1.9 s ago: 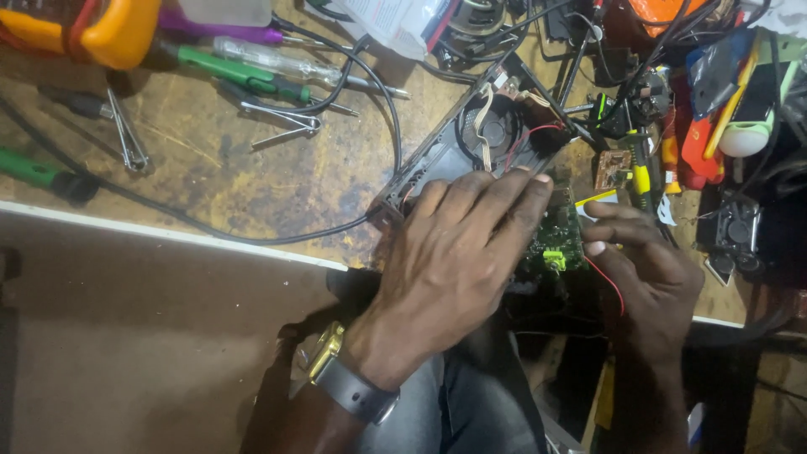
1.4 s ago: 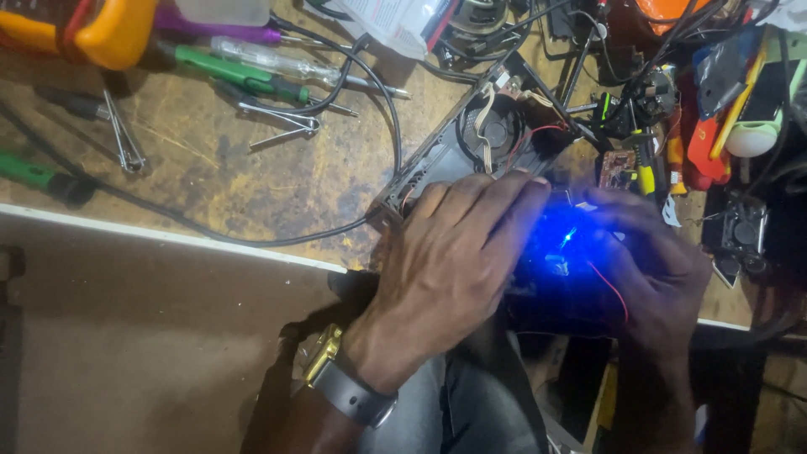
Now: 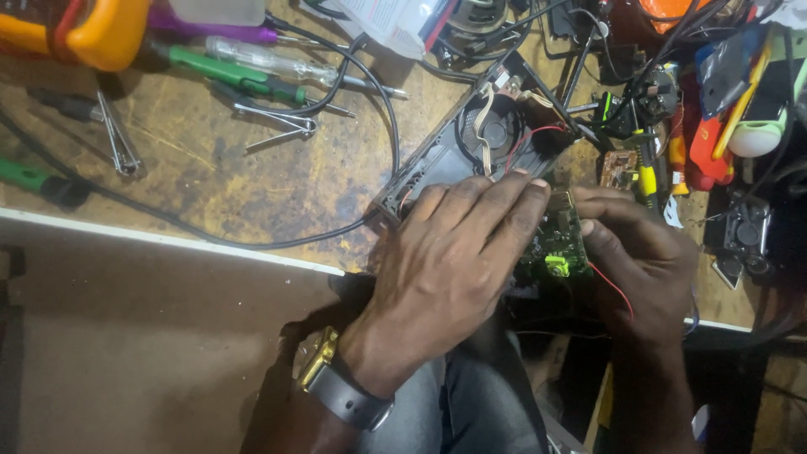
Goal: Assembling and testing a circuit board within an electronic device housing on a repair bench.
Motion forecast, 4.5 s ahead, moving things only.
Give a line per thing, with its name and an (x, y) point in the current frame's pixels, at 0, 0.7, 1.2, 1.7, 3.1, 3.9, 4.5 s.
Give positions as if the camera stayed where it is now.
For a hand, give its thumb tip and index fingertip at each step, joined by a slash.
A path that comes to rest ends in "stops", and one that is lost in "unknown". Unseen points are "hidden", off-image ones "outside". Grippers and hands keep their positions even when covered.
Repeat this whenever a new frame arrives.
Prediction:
thin red battery wire: (615, 286) (626, 279) (629, 278) (623, 281) stops
left hand: (513, 220)/(539, 184) (506, 219)/(538, 177) (535, 251)/(531, 181) (531, 233)/(518, 226) (528, 233)/(540, 174) (510, 239)/(559, 178) (513, 231)/(567, 184)
right hand: (581, 228)/(579, 208) (587, 249)/(585, 235) (590, 255)/(587, 237) (594, 227)/(590, 211) (586, 240)/(592, 228) (588, 240)/(587, 224) (649, 228)/(645, 211)

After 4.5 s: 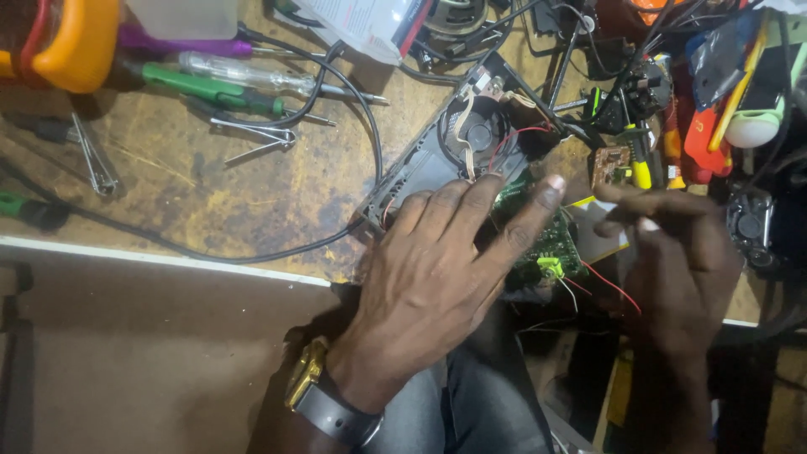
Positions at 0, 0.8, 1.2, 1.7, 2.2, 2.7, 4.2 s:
green circuit board: (545, 235) (531, 218) (532, 218) (532, 216) (535, 217) (532, 220) (539, 223)
thin red battery wire: (615, 288) (607, 282) (609, 282) (609, 280) (610, 280) (617, 233) (617, 233)
red and white wire leads: (572, 290) (572, 290) (572, 290) (572, 290) (572, 290) (572, 290) (539, 282)
left hand: (499, 235)/(546, 188) (527, 271)/(561, 211) (527, 292)/(562, 199) (554, 270)/(496, 173) (507, 268)/(569, 219) (491, 276)/(559, 207) (482, 238)/(546, 195)
right hand: (638, 228)/(634, 210) (604, 258)/(593, 244) (600, 258)/(591, 240) (602, 256)/(592, 240) (602, 256)/(597, 241) (607, 329)/(617, 301) (547, 295)/(557, 287)

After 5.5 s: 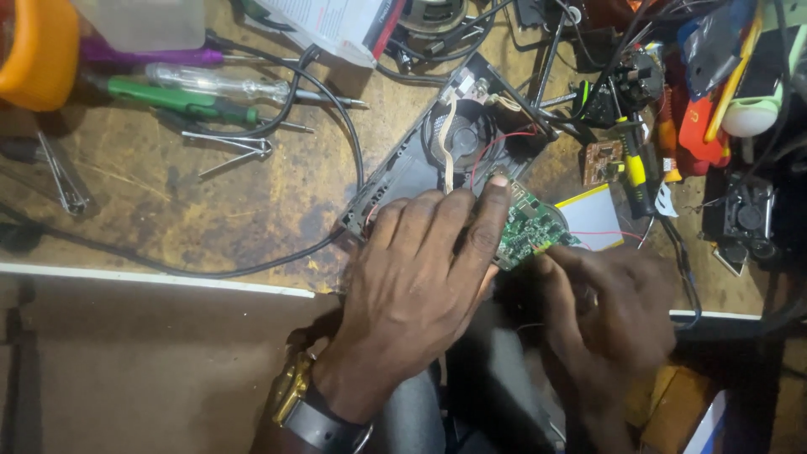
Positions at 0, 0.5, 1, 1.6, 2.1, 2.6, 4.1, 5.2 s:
red and white wire leads: (540, 256) (544, 249) (551, 248) (556, 243) (576, 268) (559, 248) (555, 242) (560, 247)
right hand: (549, 256)/(558, 250) (552, 246)/(561, 244) (560, 245)/(567, 253) (569, 243)/(573, 246) (598, 260)/(602, 267) (570, 245)/(575, 246) (566, 241)/(576, 242) (566, 243)/(578, 249)

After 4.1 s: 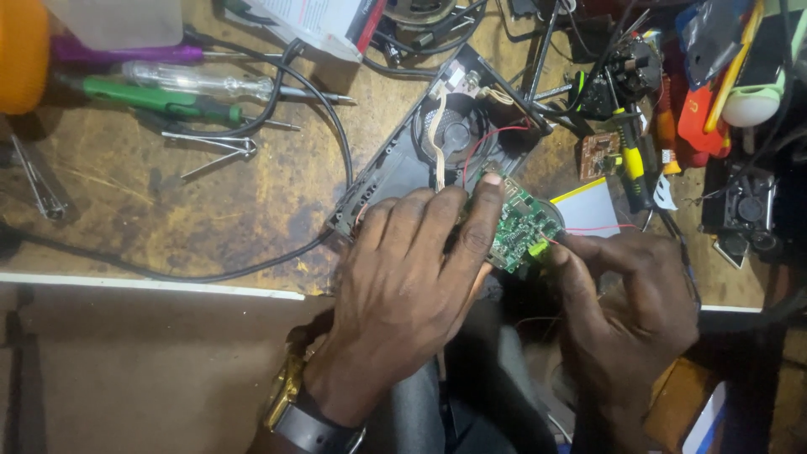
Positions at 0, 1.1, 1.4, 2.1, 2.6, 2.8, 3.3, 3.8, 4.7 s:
right hand: (562, 240)/(573, 241) (563, 242)/(575, 248) (567, 244)/(577, 247) (567, 245)/(579, 246) (582, 253)/(594, 254) (568, 241)/(578, 249) (569, 241)/(579, 249) (578, 246)/(586, 254) (569, 239)/(579, 249)

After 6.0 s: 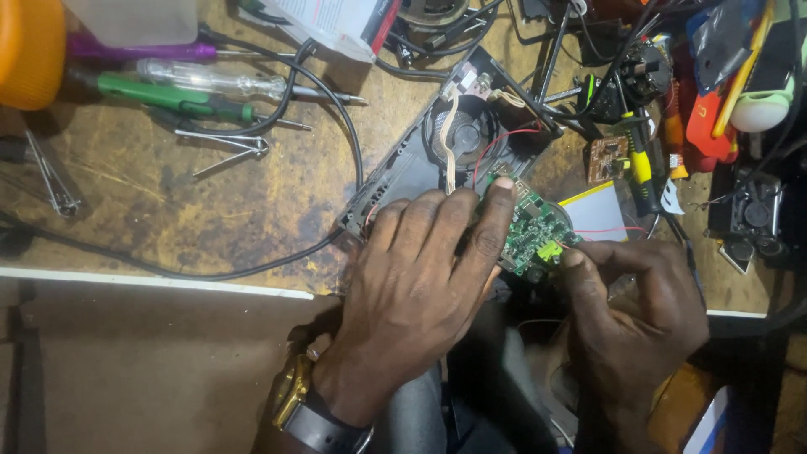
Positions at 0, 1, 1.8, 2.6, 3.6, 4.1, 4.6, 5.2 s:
red and white wire leads: (567, 248) (567, 250) hidden (567, 259) (587, 251) (586, 264) (577, 257) (570, 249)
left hand: (500, 241)/(506, 184) (497, 238)/(506, 183) (494, 248)/(506, 188) (500, 241)/(506, 187) (528, 264)/(508, 188) stops
right hand: (579, 243)/(588, 257) (580, 250)/(585, 261) (592, 269)/(599, 258) (575, 258)/(584, 261) (610, 258)/(611, 253) (610, 275)/(613, 268) (601, 266)/(606, 262) (599, 256)/(598, 252)

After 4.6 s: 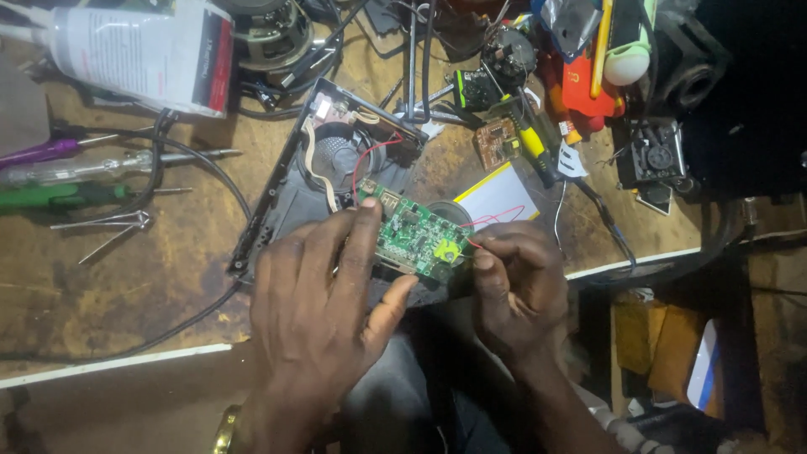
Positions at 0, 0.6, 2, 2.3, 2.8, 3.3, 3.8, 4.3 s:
green circuit board: (414, 232) (417, 234) (427, 225) (422, 253) (415, 290) (402, 282) (396, 285) (384, 287)
red and white wire leads: (474, 248) (473, 241) hidden hidden (490, 323) stops
left hand: (411, 273)/(373, 208) (418, 269)/(379, 203) (404, 239)/(399, 184) (396, 265)/(391, 207) (373, 306)/(364, 246) (359, 308)/(341, 243) (354, 306)/(333, 242) (344, 307)/(327, 244)
right hand: (487, 254)/(493, 249) (491, 244)/(493, 239) (479, 225)/(475, 215) (487, 268)/(485, 252) unknown

